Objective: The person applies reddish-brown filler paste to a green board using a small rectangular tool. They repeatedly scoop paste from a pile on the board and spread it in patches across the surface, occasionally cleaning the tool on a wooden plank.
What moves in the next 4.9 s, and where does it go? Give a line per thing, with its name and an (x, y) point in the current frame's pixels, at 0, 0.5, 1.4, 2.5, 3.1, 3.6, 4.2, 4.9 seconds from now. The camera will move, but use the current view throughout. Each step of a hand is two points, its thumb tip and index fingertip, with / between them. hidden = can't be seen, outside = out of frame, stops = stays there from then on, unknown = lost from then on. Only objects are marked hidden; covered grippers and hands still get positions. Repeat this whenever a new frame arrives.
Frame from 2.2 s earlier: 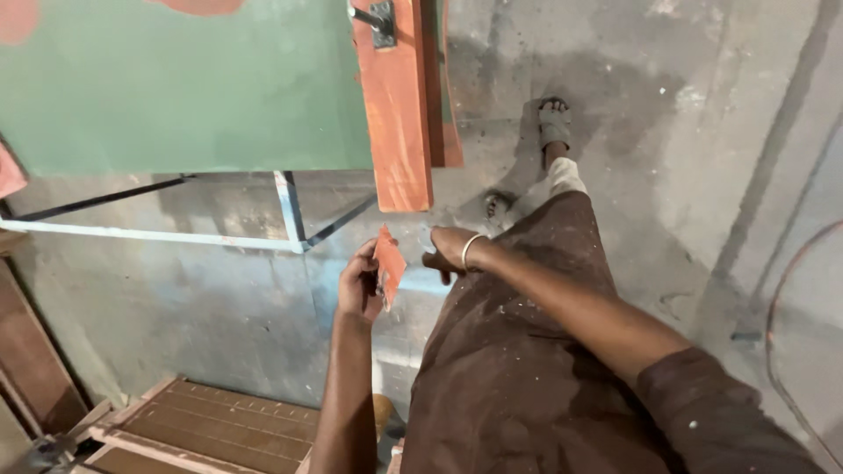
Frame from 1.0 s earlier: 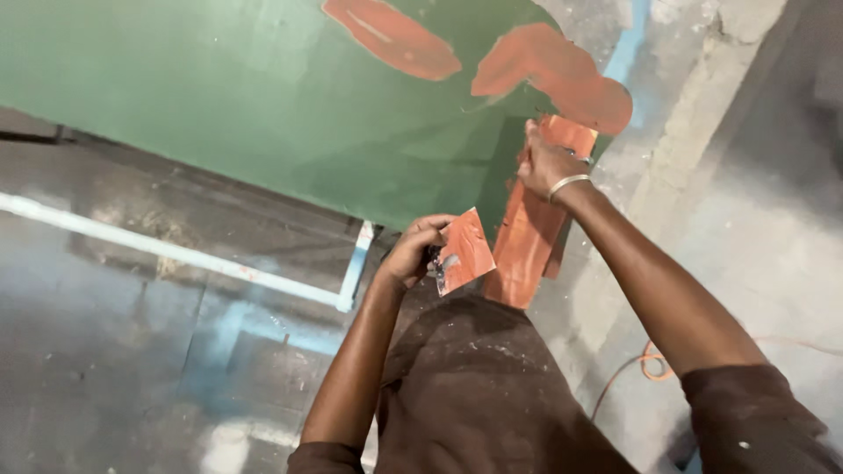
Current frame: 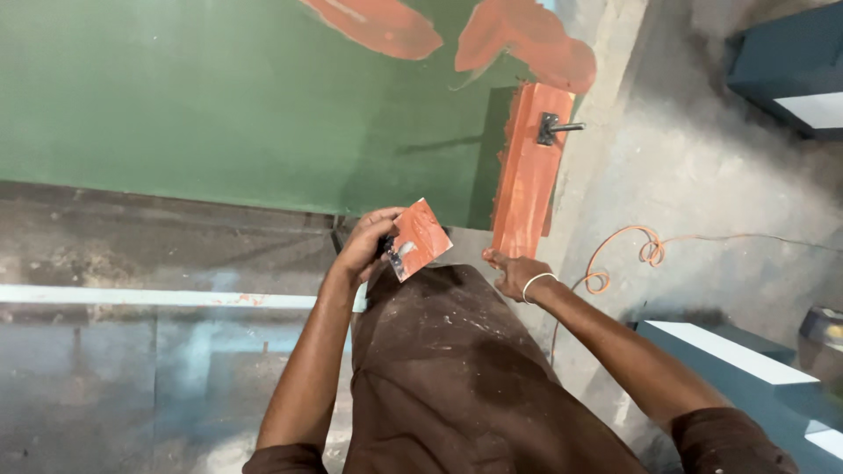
small rectangular putty scraper: (418, 240) (495, 265) (474, 209) (457, 223) (412, 198) (476, 225) (626, 230) (627, 155)
left hand: (398, 229)/(417, 217) (492, 239)/(515, 235) (467, 187)/(491, 183) (445, 191)/(470, 190) (387, 182)/(412, 173) (463, 204)/(479, 195) (606, 220)/(624, 197) (612, 168)/(601, 148)
right hand: (501, 276)/(487, 242) (568, 290)/(541, 250) (547, 249)/(533, 204) (500, 247)/(493, 198) (486, 146)/(506, 117) (528, 242)/(529, 194) (677, 227)/(671, 200) (600, 65)/(578, 53)

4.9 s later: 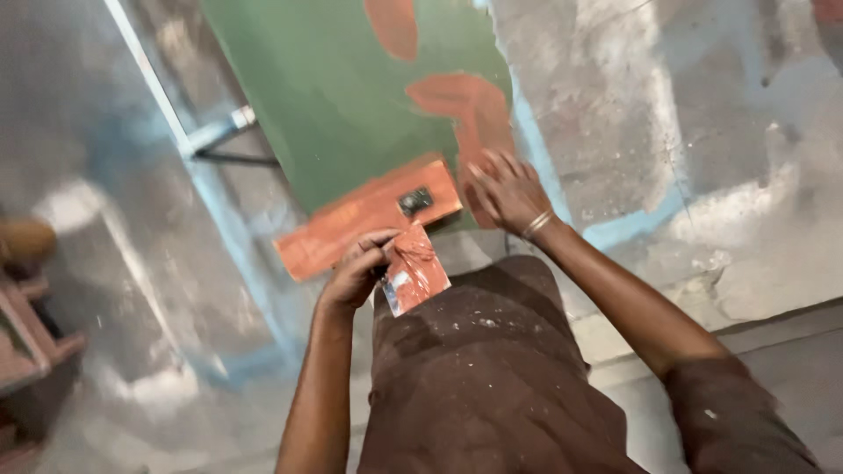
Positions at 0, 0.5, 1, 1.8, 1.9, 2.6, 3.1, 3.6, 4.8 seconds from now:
small rectangular putty scraper: (412, 270) (476, 300) (485, 297) (474, 301) (477, 305) (478, 322) (489, 345) (488, 343) (191, 406)
left hand: (386, 259)/(403, 241) (452, 290)/(463, 280) (462, 289)/(472, 267) (449, 303)/(457, 280) (452, 305)/(461, 282) (453, 320)/(462, 293) (466, 339)/(473, 322) (459, 338)/(473, 316) (157, 418)/(170, 389)
right hand: (484, 201)/(472, 168) (475, 210)/(453, 178) (542, 260)/(510, 248) (475, 202)/(461, 175) (469, 199)/(451, 166) (545, 262)/(503, 251) (514, 239)/(482, 218) (536, 305)/(492, 302) outside/(147, 473)

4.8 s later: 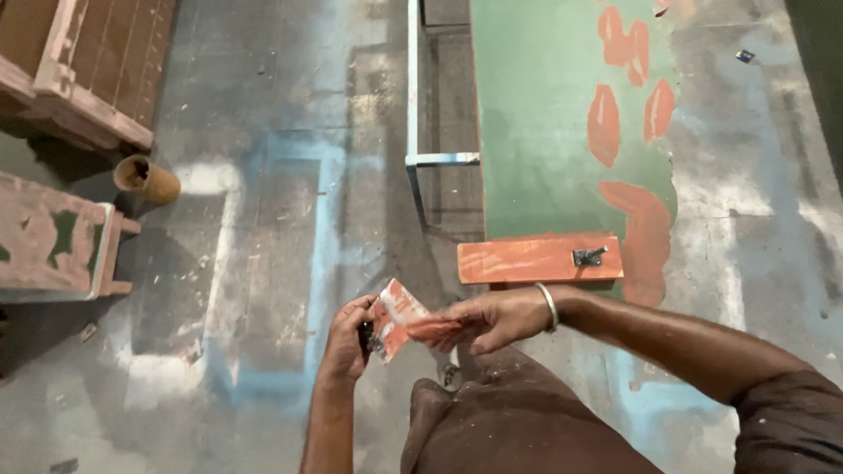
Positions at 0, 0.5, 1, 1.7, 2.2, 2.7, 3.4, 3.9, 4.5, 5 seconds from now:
small rectangular putty scraper: (396, 319) (414, 232) (389, 151) (482, 148) (506, 184) (510, 187) (545, 33) (558, 32) (504, 36) (467, 36)
left hand: (370, 314)/(385, 298) (392, 210)/(412, 200) (380, 131)/(402, 131) (458, 133)/(463, 143) (464, 148)/(469, 154) (467, 96)/(471, 105) (488, 13)/(493, 21) outside/(504, 1) (489, 1)/(492, 9) (474, 7)/(479, 14)
right hand: (475, 348)/(422, 325) (470, 244)/(428, 208) (421, 181)/(418, 122) (463, 165)/(460, 167) (481, 187)/(503, 177) (499, 183)/(504, 187) (537, 47)/(551, 32) (540, 37)/(550, 29) (494, 38)/(511, 36) (454, 39)/(471, 39)

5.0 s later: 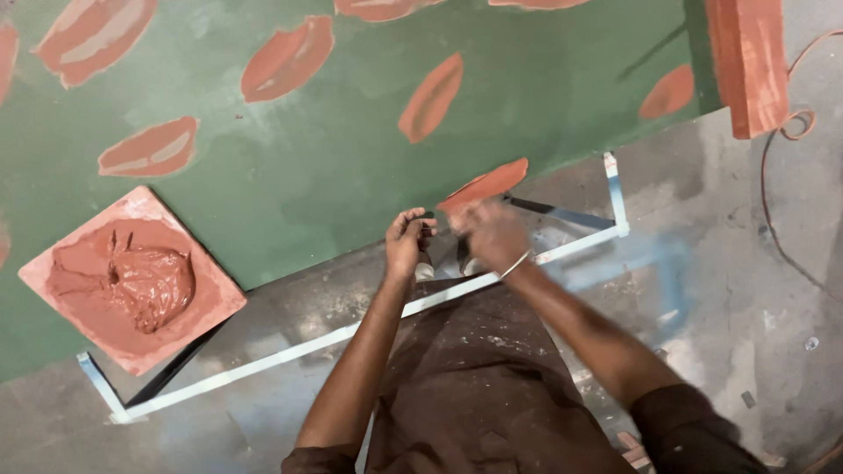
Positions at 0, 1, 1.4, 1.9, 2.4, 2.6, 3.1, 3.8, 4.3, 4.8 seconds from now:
small rectangular putty scraper: (469, 215) (616, 150) (664, 127) (549, 172) (540, 170) (515, 176) (264, 259) (153, 276) (130, 337) (261, 202)
square tray of reddish filler paste: (133, 279) (133, 279) (133, 279) (133, 279) (133, 279) (133, 279) (133, 279) (144, 277) (90, 314) (223, 153)
left hand: (418, 221)/(423, 211) (500, 207)/(500, 201) (514, 206)/(514, 200) (454, 236)/(453, 224) (367, 270)/(371, 258) (324, 290)/(327, 277) (251, 332)/(253, 321) (172, 338)/(174, 330) (139, 358)/(144, 330) (235, 214)/(251, 191)
right hand: (485, 230)/(474, 208) (611, 167)/(606, 151) (658, 137)/(657, 125) (548, 189)/(537, 170) (526, 186)/(524, 164) (506, 181)/(509, 170) (270, 262)/(264, 251) (152, 282)/(152, 275) (158, 349)/(117, 336) (271, 218)/(249, 200)

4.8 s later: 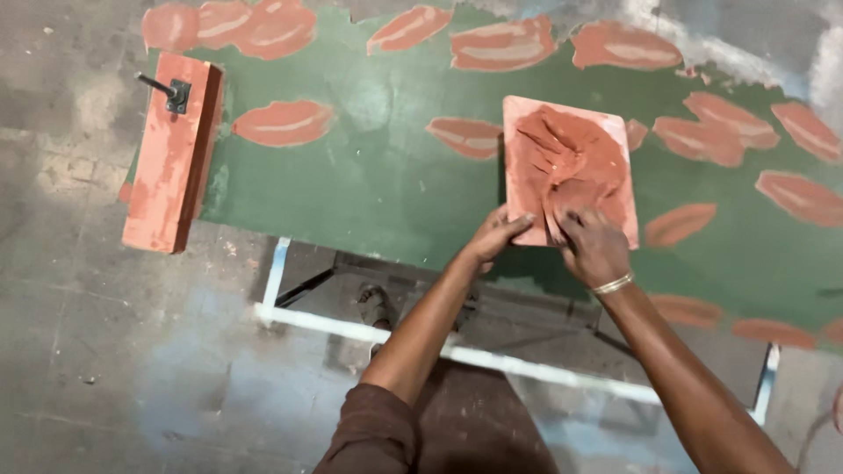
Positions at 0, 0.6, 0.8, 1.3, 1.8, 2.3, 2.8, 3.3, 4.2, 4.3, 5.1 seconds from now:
small rectangular putty scraper: (574, 221) (692, 170) (697, 163) (449, 129) (364, 172) (340, 184) (353, 181) (329, 184) (333, 160) (307, 188) (410, 264)
square tray of reddish filler paste: (569, 172) (649, 115) (638, 110) (613, 144) stops
left hand: (533, 216)/(533, 206) (601, 152)/(599, 150) (593, 147)/(582, 160) (390, 169)/(386, 153) (297, 152)/(287, 123) (294, 156)/(283, 124) (296, 156)/(286, 123) (293, 158)/(283, 121) (290, 155)/(278, 120) (280, 161)/(268, 126) (336, 282)/(332, 246)
right hand: (570, 237)/(567, 214) (695, 174)/(694, 168) (699, 166)/(702, 149) (457, 141)/(446, 120) (381, 180)/(371, 158) (353, 191)/(347, 174) (368, 191)/(360, 168) (342, 194)/(334, 172) (339, 171)/(342, 160) (317, 196)/(313, 180) (418, 285)/(418, 267)

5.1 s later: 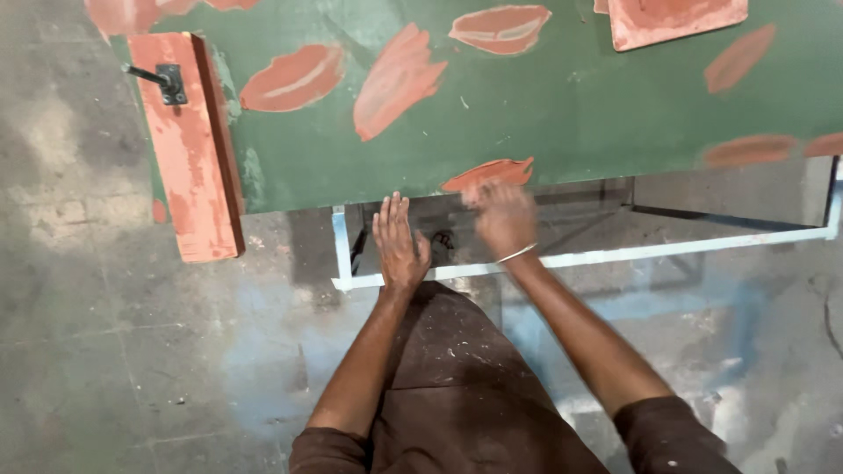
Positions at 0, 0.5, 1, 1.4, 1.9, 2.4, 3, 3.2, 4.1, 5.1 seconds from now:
small rectangular putty scraper: (479, 195) (420, 211) (305, 203) (359, 180) (344, 203) (483, 200) (429, 202) (523, 189) (658, 166) (635, 187)
left hand: (415, 235)/(403, 200) (365, 255)/(351, 219) (298, 271)/(301, 258) (305, 271)/(310, 260) (316, 260)/(322, 254) (411, 244)/(414, 240) (422, 251)/(428, 248) (441, 241)/(448, 237) (516, 225)/(521, 221) (569, 227)/(571, 228)
right hand: (494, 212)/(489, 195) (432, 224)/(428, 200) (314, 228)/(295, 194) (358, 204)/(356, 170) (353, 222)/(341, 197) (479, 206)/(479, 200) (440, 215)/(443, 198) (514, 203)/(510, 186) (650, 178)/(664, 160) (644, 190)/(638, 181)

